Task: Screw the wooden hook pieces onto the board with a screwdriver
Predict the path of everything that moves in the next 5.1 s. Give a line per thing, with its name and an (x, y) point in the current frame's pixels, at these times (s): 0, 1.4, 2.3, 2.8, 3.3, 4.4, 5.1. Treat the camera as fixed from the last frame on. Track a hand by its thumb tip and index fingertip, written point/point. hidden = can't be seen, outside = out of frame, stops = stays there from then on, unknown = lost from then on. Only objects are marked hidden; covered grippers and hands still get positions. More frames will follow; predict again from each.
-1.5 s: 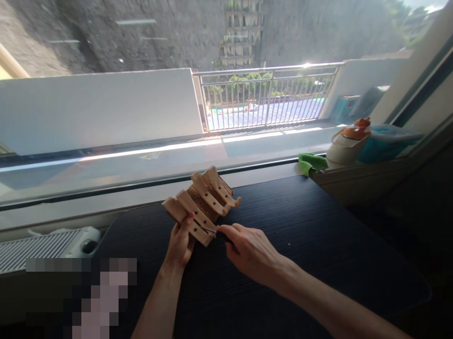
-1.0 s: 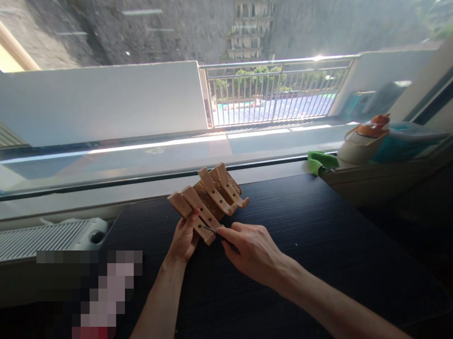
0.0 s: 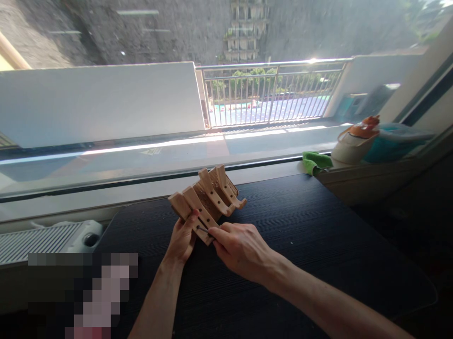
wooden board with hooks: (206, 201) (203, 193) (200, 193) (205, 193) (199, 194) hidden (248, 243)
black-handled screwdriver: (210, 234) (206, 232) (208, 230) (213, 234) (212, 230) (292, 206) (280, 215)
wooden hook piece: (229, 190) (227, 191) (224, 189) (227, 191) (224, 190) hidden (278, 252)
right hand: (216, 241)/(214, 241) (213, 241)/(209, 240) (214, 242)/(211, 240) (217, 239)/(211, 229) (215, 231)/(211, 231) (289, 217)/(281, 214) (277, 219)/(268, 214)

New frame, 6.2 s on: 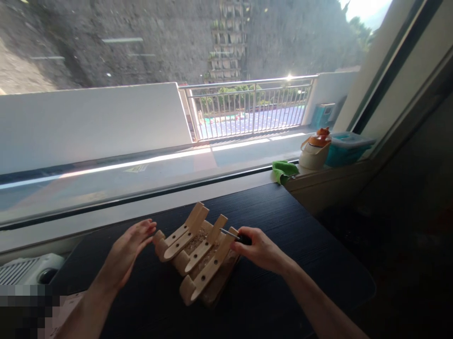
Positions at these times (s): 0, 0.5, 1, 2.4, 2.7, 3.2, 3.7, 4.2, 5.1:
black-handled screwdriver: (238, 237) (224, 214) (226, 217) (233, 265) (232, 269) stops
wooden hook piece: (210, 268) (204, 270) (205, 272) (203, 272) (195, 269) (190, 270) (194, 274) (191, 276) (184, 276)
left hand: (153, 223)/(155, 223) (182, 292)/(160, 262) (191, 285)/(170, 256) (197, 288)/(200, 275) (193, 293)/(194, 274) (192, 293)/(190, 277) (193, 295)/(195, 273) (194, 294)/(198, 279) (191, 295)/(194, 277)
right hand: (233, 241)/(235, 244) (216, 221)/(218, 225) (220, 223)/(222, 224) (232, 273)/(221, 271) (232, 276)/(221, 270) (232, 279)/(221, 272) (233, 279)/(222, 274) stops

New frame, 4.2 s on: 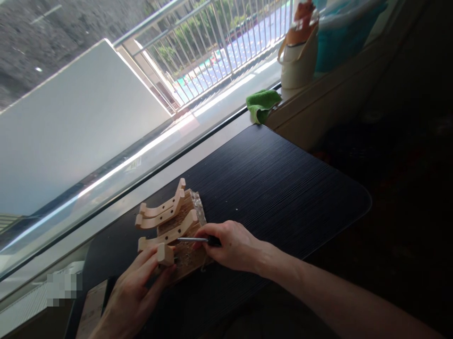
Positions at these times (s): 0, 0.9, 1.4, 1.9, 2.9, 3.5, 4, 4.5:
black-handled screwdriver: (205, 240) (206, 239) (206, 239) (206, 239) (182, 264) (187, 268) (197, 266) (197, 264)
wooden hook piece: (164, 256) (155, 259) (153, 255) (158, 252) (164, 248) (165, 247) (173, 245) (163, 250)
left hand: (171, 270)/(174, 255) (167, 272)/(169, 256) (167, 271)/(167, 258) (171, 266)/(170, 258) (161, 271)/(163, 252) (166, 267)/(167, 248) (170, 266)/(171, 248) (167, 268)/(169, 251)
right hand: (207, 246)/(195, 244) (207, 246)/(196, 246) (207, 246)/(196, 245) (206, 246)/(196, 244) (187, 269)/(183, 269) (199, 268)/(191, 270) (208, 268)/(198, 269) (208, 268)/(197, 269)

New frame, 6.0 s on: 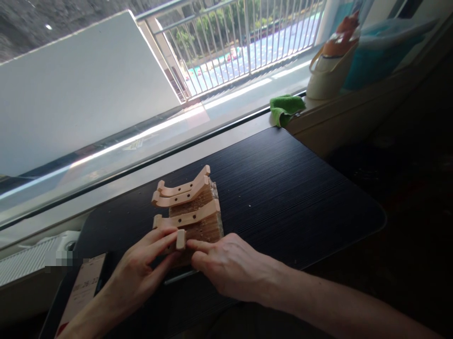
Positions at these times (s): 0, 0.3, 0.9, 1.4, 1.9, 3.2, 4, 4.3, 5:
black-handled screwdriver: (190, 273) (191, 274) (194, 279) (197, 276) (192, 276) (195, 270) (194, 266) (195, 267) (215, 252)
wooden hook piece: (180, 241) (180, 241) (188, 243) (180, 241) (178, 255) (181, 243) (182, 243) (188, 246) (189, 245)
left hand: (178, 254)/(185, 238) (177, 254)/(185, 239) (179, 253)/(189, 242) (177, 254)/(184, 241) (175, 257)/(186, 240) (171, 253)/(180, 243) (175, 250)/(181, 242) (179, 251)/(184, 249) (179, 252)/(184, 248)
right hand: (204, 268)/(204, 272) (208, 268)/(207, 271) (209, 267)/(207, 271) (213, 267)/(209, 269) (208, 270)/(204, 272) (208, 267)/(202, 267) (206, 268)/(200, 270) (207, 268)/(201, 270) (222, 260)/(210, 254)

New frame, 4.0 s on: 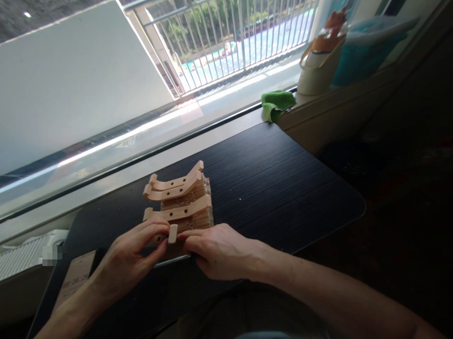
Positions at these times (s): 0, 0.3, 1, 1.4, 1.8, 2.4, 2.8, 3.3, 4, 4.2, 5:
wooden board with hooks: (186, 210) (187, 210) (187, 211) (177, 212) (168, 217) (164, 218) (171, 217) (171, 217) (166, 209) stops
black-handled screwdriver: (184, 257) (185, 258) (205, 242) (176, 237) (184, 232) (184, 239) (158, 241) (156, 242) hidden hidden hidden
wooden hook piece: (172, 235) (178, 238) (179, 237) (171, 244) (170, 241) (169, 245) (176, 244) (176, 244) (173, 251) (172, 253) (178, 248)
left hand: (165, 242)/(171, 234) (168, 243)/(174, 241) (169, 244)/(174, 240) (167, 241)/(175, 237) (161, 239)/(168, 240) (162, 245)/(168, 242) (165, 246)/(169, 244) (164, 246)/(170, 244) (164, 245)/(166, 251) (163, 244)/(167, 250) (162, 242)/(169, 246)
right hand: (196, 258)/(190, 260) (196, 258)/(191, 261) (211, 250)/(200, 245) (169, 249)/(175, 239) (179, 244)/(180, 238) (183, 252)/(184, 243) (168, 241)/(181, 246) (164, 240)/(177, 246) (152, 246)/(164, 249) (149, 244)/(161, 252) (149, 236)/(151, 246)

